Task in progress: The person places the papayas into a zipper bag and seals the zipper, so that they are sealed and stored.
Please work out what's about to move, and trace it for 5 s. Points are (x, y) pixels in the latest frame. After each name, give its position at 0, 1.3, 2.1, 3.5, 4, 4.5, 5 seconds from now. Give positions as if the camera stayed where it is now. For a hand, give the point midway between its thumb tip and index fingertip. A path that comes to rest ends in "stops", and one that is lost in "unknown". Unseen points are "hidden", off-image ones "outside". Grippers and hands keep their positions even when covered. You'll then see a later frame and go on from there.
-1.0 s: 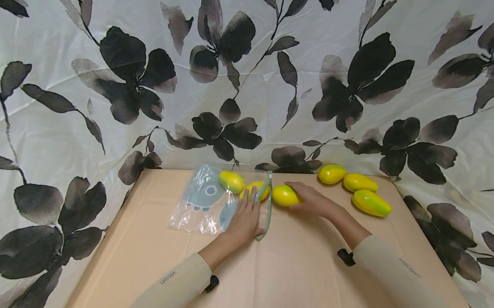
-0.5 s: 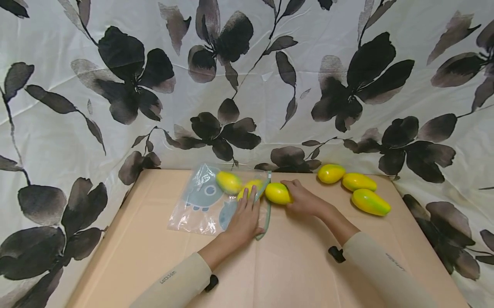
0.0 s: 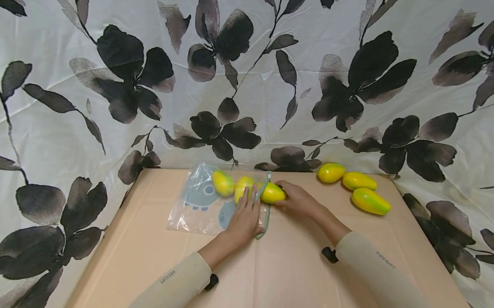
yellow-green papaya: (223, 183) (208, 183) stops
yellow-green papaya: (244, 190) (228, 190) stops
yellow-green papaya: (272, 193) (252, 185) stops
yellow-green papaya: (371, 202) (371, 202) (371, 202) (369, 202) (369, 203) (367, 204) (359, 202)
right hand: (275, 194) (269, 190) (314, 186) (375, 204) (377, 206) (373, 206) (364, 204)

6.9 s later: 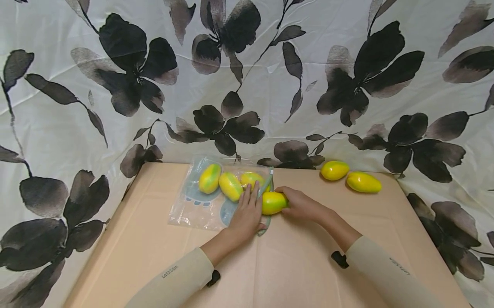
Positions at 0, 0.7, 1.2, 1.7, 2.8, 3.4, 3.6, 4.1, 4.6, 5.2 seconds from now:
yellow-green papaya: (272, 203) (267, 203) (261, 202) (248, 199) stops
right hand: (278, 201) (275, 201) (268, 203) (267, 201) (322, 182) (359, 175) (363, 178) (366, 183) (366, 185) (357, 190)

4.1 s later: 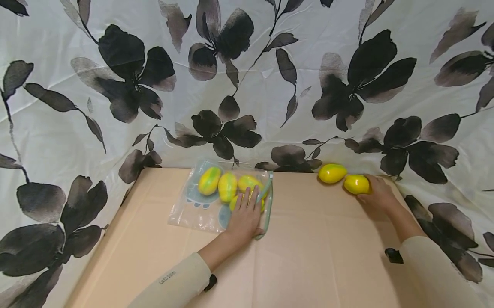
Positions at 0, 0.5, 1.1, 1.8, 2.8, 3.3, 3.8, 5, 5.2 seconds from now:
yellow-green papaya: (246, 204) (246, 204) (246, 204) (246, 204) (242, 204) (230, 207) (224, 209) (214, 210) (214, 210)
yellow-green papaya: (357, 184) (358, 185) (352, 190) (311, 200) (278, 206) (270, 208) (265, 208) (250, 205) (250, 205)
right hand: (363, 186) (363, 188) (354, 193) (315, 201) (285, 205) (273, 207) (274, 204) (272, 197) (277, 196)

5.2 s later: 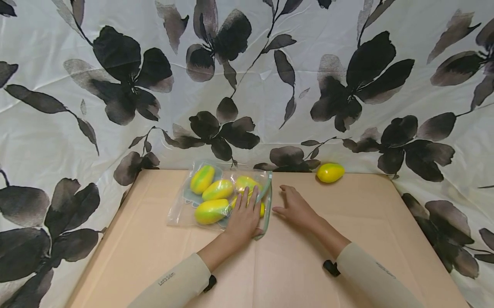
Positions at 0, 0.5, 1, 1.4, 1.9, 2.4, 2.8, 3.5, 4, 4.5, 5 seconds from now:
yellow-green papaya: (249, 207) (249, 207) (249, 207) (249, 207) (249, 207) (249, 207) (249, 207) (249, 207) (249, 207) (249, 207) (237, 200)
yellow-green papaya: (330, 173) (330, 173) (327, 173) (326, 173) (326, 175) (327, 177) (324, 186) (308, 200) (291, 205) (279, 205) (272, 208)
right hand: (276, 198) (299, 188) (325, 173) (327, 172) (330, 175) (329, 178) (323, 185) (311, 201) (294, 206) (284, 207) (275, 209)

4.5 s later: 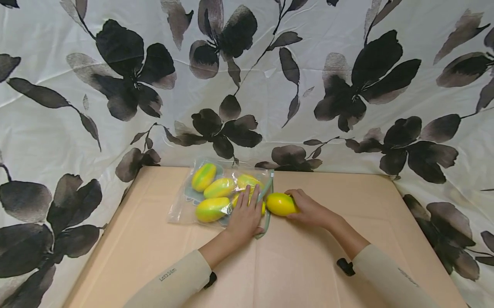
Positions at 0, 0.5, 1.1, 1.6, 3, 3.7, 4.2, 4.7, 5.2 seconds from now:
yellow-green papaya: (249, 184) (249, 184) (249, 184) (241, 180) (235, 176) stops
yellow-green papaya: (249, 205) (238, 199) (235, 200) (233, 203) (238, 206) stops
yellow-green papaya: (281, 204) (274, 207) (269, 204) (263, 202) (259, 200) stops
right hand: (286, 206) (276, 208) (275, 201) (270, 191) (277, 180) (272, 178) stops

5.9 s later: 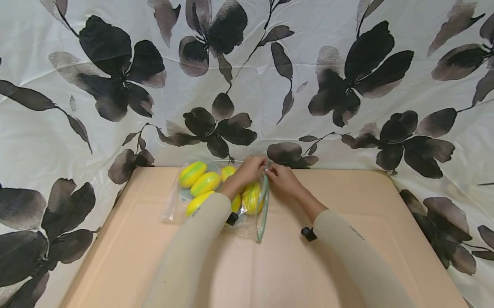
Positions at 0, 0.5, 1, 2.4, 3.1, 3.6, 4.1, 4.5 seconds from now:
yellow-green papaya: (228, 173) (228, 173) (227, 171) (226, 172) (228, 173) (230, 173) (218, 168) (219, 169)
left hand: (265, 166) (264, 166) (259, 162) (257, 157) (259, 159) (257, 157) (249, 146) (250, 147)
right hand: (266, 174) (267, 180) (264, 191) (266, 214) (268, 214) (270, 214) (270, 225) (268, 231)

